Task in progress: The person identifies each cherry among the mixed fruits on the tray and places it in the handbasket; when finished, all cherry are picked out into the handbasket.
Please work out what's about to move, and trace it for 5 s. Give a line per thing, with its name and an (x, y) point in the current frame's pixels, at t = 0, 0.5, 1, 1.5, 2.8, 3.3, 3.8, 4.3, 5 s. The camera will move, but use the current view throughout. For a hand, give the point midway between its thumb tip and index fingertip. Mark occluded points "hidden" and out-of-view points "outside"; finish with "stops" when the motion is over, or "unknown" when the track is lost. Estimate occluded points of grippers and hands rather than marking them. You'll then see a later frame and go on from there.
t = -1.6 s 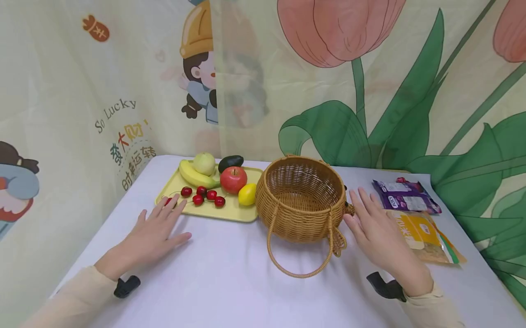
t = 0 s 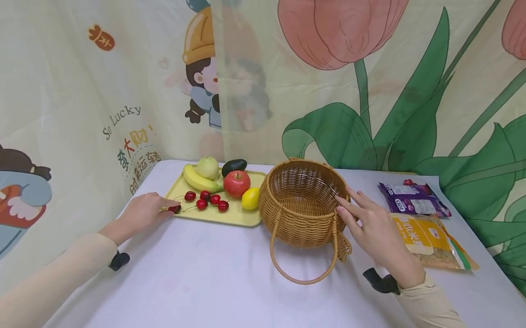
dark red cherry: (175, 209) (175, 209) (171, 202) (201, 173) (323, 181) (329, 190) (327, 193) hidden hidden
left hand: (174, 211) (173, 210) (170, 205) (198, 176) (323, 186) (328, 198) (327, 203) (331, 196) (295, 174)

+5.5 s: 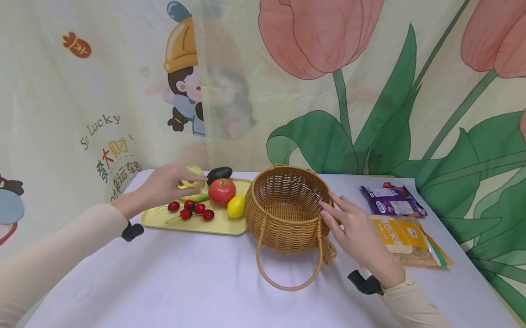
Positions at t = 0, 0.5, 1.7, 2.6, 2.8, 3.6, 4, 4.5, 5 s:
red cherry: (173, 207) (173, 207) (172, 207) (162, 176) (187, 168) (291, 177) (306, 188) (306, 203) (304, 207)
left hand: (202, 188) (170, 207) (170, 210) (160, 179) (185, 173) (288, 182) (306, 191) (304, 208) (303, 210)

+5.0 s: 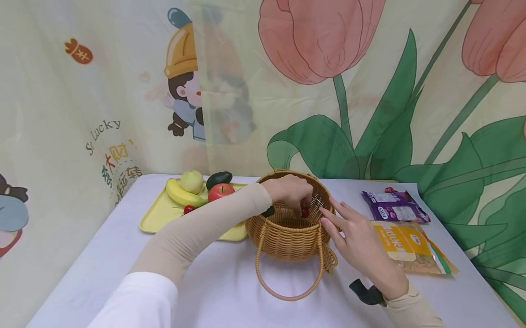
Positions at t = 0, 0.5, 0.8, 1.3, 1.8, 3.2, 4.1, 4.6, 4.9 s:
red cherry: (304, 212) (306, 224) stops
red cherry: (189, 211) (189, 211) (189, 211) (189, 211) (189, 211) (189, 211) (189, 212) (166, 216) (170, 202)
left hand: (303, 216) (308, 216) (308, 214) (316, 203) (279, 189) (186, 225) (187, 224) (166, 220) (170, 206)

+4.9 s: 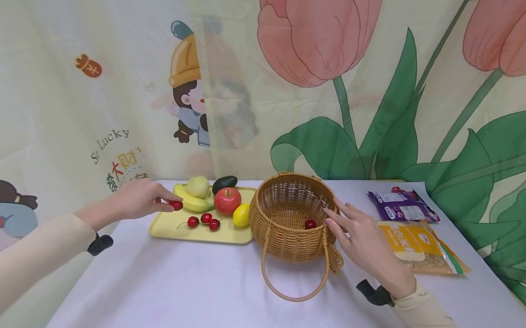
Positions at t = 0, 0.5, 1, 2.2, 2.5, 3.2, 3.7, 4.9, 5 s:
red cherry: (176, 205) (235, 180) (290, 180) (314, 209) (314, 210) (300, 213) stops
left hand: (176, 210) (236, 183) (291, 182) (315, 212) (315, 211) (316, 211) (320, 208) (227, 188) (215, 195)

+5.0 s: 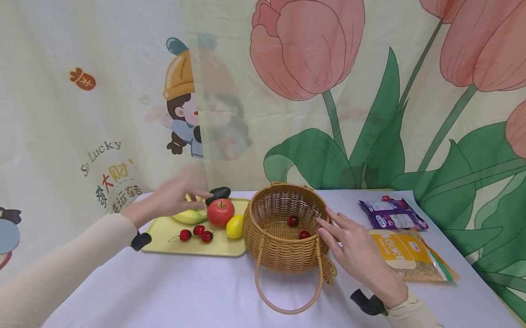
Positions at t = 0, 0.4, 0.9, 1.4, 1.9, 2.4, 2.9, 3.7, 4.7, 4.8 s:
red cherry: (185, 235) (185, 235) (185, 235) (186, 233) (185, 234) (171, 223) (188, 192) (286, 188) (302, 217) (302, 217)
left hand: (208, 205) (174, 232) (182, 237) (186, 236) (185, 237) (171, 227) (188, 197) (286, 193) (303, 222) (303, 221)

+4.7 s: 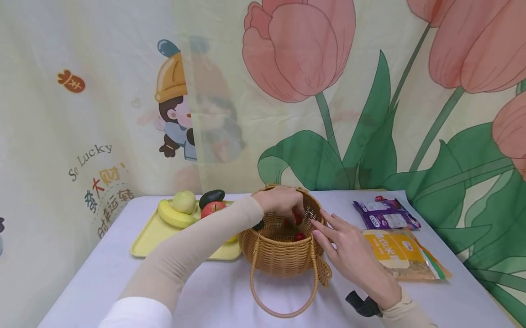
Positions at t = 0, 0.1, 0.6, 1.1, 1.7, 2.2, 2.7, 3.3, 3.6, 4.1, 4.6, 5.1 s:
red cherry: (298, 219) (297, 219) (294, 229) stops
left hand: (298, 223) (298, 223) (302, 221) (304, 219) (306, 209) (267, 196) (196, 215) (190, 232) (193, 233) stops

